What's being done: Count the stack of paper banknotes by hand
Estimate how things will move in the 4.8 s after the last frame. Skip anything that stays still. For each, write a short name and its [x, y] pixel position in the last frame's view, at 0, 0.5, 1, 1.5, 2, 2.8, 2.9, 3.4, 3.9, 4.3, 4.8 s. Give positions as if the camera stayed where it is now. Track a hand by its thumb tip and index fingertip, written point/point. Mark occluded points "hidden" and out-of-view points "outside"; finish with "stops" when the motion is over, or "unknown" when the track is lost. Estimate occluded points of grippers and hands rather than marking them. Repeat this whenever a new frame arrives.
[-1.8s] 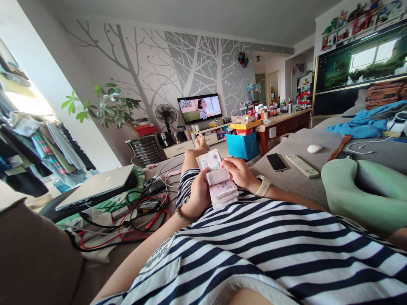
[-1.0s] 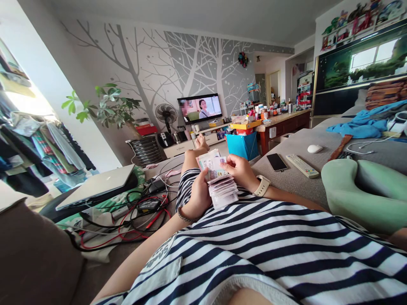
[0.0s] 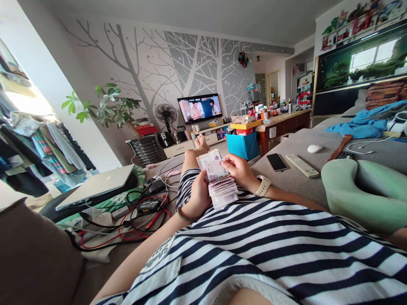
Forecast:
right hand: [222, 163]/[222, 166] [222, 164]/[222, 167] [221, 164]/[222, 167] [221, 164]/[221, 167] [221, 164]/[221, 167] [219, 165]/[225, 172] [218, 166]/[227, 169] [220, 165]/[229, 169] [221, 165]/[223, 169] [221, 166]/[222, 168] [220, 165]/[224, 175]

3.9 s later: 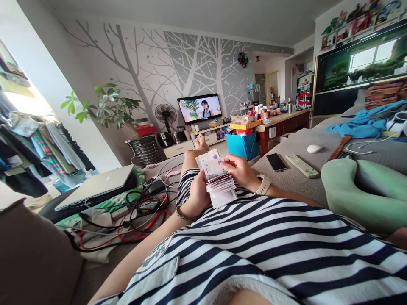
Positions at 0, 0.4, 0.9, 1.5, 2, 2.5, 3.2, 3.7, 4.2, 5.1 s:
right hand: [221, 164]/[223, 168] [220, 165]/[221, 167] [219, 165]/[223, 175] [220, 164]/[230, 169] [220, 163]/[224, 168] [221, 162]/[222, 169] [225, 179]/[227, 179] [238, 241]/[235, 268] [269, 259]/[256, 282] [216, 182]/[227, 183]

